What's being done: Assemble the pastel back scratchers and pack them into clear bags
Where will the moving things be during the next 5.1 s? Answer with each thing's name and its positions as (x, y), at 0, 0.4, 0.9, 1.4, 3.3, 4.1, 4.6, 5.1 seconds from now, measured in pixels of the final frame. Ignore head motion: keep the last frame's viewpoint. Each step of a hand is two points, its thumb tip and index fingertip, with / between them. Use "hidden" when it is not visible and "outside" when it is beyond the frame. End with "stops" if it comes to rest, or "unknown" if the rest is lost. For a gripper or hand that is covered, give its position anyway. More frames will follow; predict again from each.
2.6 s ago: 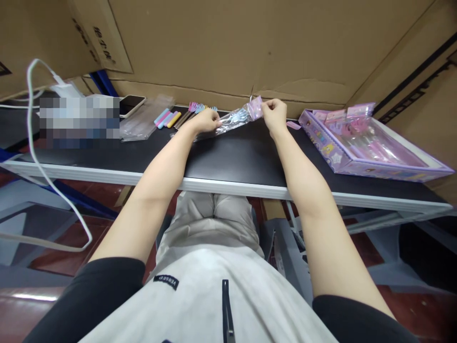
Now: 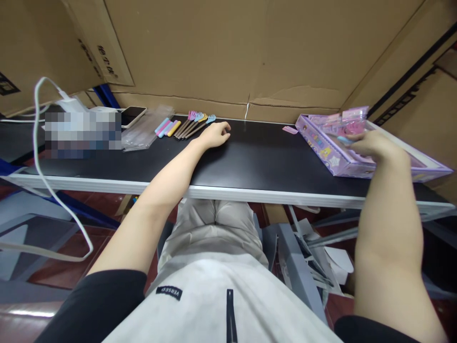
telescopic metal rod with blue claw: (201, 128) (201, 128) (201, 128) (201, 128) (238, 132) (239, 131) (243, 126) (242, 126)
light blue handle grip: (169, 128) (169, 128) (169, 128) (169, 128) (168, 126) (187, 106) (192, 112) (197, 118)
left hand: (227, 137)/(230, 135) (226, 139)/(230, 139) (226, 137)/(230, 139) (196, 133)/(194, 124) (165, 139)/(163, 131) (177, 104)/(175, 105) unknown
right hand: (344, 149)/(338, 146) (347, 156)/(337, 155) (336, 140)/(339, 141) (247, 125)/(252, 119) (243, 134)/(237, 134) (245, 133)/(239, 129) (240, 126)/(240, 130) (237, 125)/(241, 130)

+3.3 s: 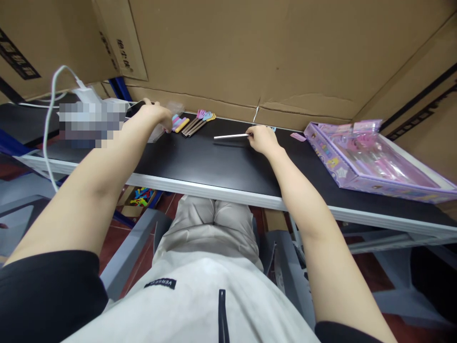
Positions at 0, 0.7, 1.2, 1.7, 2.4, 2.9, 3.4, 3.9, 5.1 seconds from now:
telescopic metal rod with blue claw: (245, 134) (247, 133) (251, 128) (251, 128) (247, 125) (244, 129) (249, 126) (248, 130) (248, 131)
light blue handle grip: (176, 123) (197, 104) (202, 111) (206, 117) (202, 112) (202, 112) (205, 110) (204, 114) (211, 124)
left hand: (172, 135)/(171, 127) (187, 101)/(185, 102) unknown
right hand: (250, 136)/(244, 136) (252, 136)/(246, 131) (247, 128)/(247, 132) (244, 127)/(248, 133) (239, 124)/(242, 130) (235, 127)/(238, 134) (239, 124)/(242, 130) (235, 129)/(240, 134) (233, 130)/(238, 137)

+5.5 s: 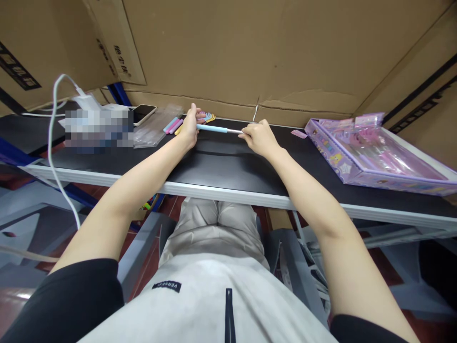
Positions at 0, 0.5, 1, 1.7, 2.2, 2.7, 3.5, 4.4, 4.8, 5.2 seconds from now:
telescopic metal rod with blue claw: (248, 132) (254, 128) (228, 127) (227, 128) (227, 128) (226, 128) (251, 121) (245, 120) (251, 112) (254, 116)
light blue handle grip: (212, 129) (235, 141) (228, 141) (227, 140) (227, 140) (227, 140) (226, 130) (211, 125) (196, 118) (190, 119)
left hand: (204, 95)/(202, 112) (234, 142)/(230, 144) (230, 138)/(226, 133) (194, 115)/(192, 110) (204, 114)/(192, 116) (228, 142)/(231, 136) (218, 137)/(225, 132) (218, 128)/(220, 128) (203, 121)/(204, 119) (199, 120)/(199, 117)
right hand: (236, 133)/(238, 141) (251, 128)/(244, 127) (252, 139)/(246, 130) (251, 146)/(248, 140) (251, 146)/(248, 141) (250, 146)/(247, 140) (253, 114)/(250, 123) (247, 111)/(253, 119) (285, 94)/(283, 114) (301, 96)/(292, 117)

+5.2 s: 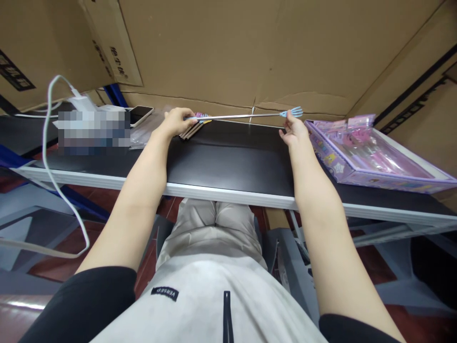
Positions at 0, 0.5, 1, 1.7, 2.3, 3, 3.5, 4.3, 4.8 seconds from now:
telescopic metal rod with blue claw: (250, 116) (251, 114) (241, 119) (254, 115) (247, 116) (242, 115) (256, 114) (244, 121) (232, 119)
light blue handle grip: (187, 119) (191, 119) (211, 123) (190, 120) (217, 131) (205, 123) (187, 119) (215, 133) (213, 143)
left hand: (196, 121)/(196, 117) (199, 120)/(200, 120) (216, 125)/(216, 127) (196, 120)/(196, 121) (222, 130)/(218, 135) (213, 124)/(214, 127) (197, 120)/(198, 121) (226, 130)/(223, 137) (228, 130)/(224, 138)
right hand: (295, 97)/(287, 117) (282, 95)/(278, 115) (243, 106)/(248, 121) (299, 97)/(289, 115) (251, 98)/(252, 114) (259, 96)/(255, 113) (302, 93)/(286, 113) (246, 104)/(247, 118) (232, 127)/(232, 129)

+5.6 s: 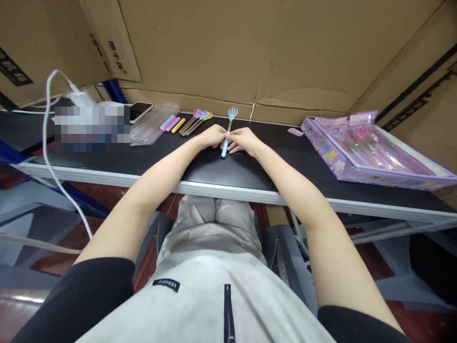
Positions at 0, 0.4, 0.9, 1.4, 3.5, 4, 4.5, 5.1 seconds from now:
telescopic metal rod with blue claw: (230, 125) (233, 126) (252, 129) stops
light blue handle grip: (225, 148) (231, 146) (258, 144) (254, 143) stops
clear plastic bag: (154, 124) (154, 124) (154, 124) (154, 124) (148, 97) (189, 79) (225, 103) (218, 115)
left hand: (226, 138)/(227, 143) (226, 136)/(232, 143) (218, 137)/(224, 138) (219, 138)/(223, 140) (164, 78)/(161, 72) (185, 88)/(187, 69) (232, 125)/(233, 101) (216, 110)/(213, 86)
right hand: (221, 134)/(223, 137) (229, 136)/(228, 136) (249, 137)/(249, 135) (249, 134)/(250, 134) (245, 134)/(252, 133) (246, 134)/(252, 133) (228, 107)/(229, 119) (229, 131)/(231, 128)

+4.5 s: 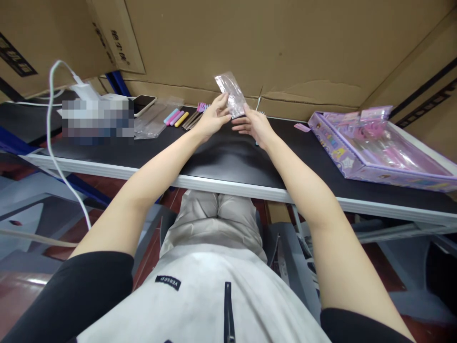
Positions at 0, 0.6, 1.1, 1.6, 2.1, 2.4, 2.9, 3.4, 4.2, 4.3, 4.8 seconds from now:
telescopic metal rod with blue claw: (261, 117) (261, 117) (261, 117) (261, 117) (261, 117) (261, 117) (261, 117) (258, 122) (248, 122) (249, 122) (250, 119)
light blue handle grip: (257, 141) (257, 141) (257, 141) (257, 141) (257, 141) (257, 141) (258, 140) (259, 139) (270, 134) (270, 134) (279, 122)
clear plastic bag: (231, 95) (223, 108) (211, 105) (213, 111) (222, 121) (223, 123) (224, 125) (219, 123) (218, 126) (219, 126) (212, 123)
left hand: (237, 119)/(238, 94) (221, 103)/(218, 78) (194, 87)/(186, 79) unknown
right hand: (233, 101)/(234, 113) (234, 126)/(235, 123) (241, 124)/(244, 121) (240, 120)/(249, 120) (232, 124)/(243, 122) (230, 129)/(239, 123) (224, 120)/(242, 125) (245, 121)/(252, 125) (264, 136)/(266, 132) (266, 136)/(268, 133) (273, 127)/(275, 126)

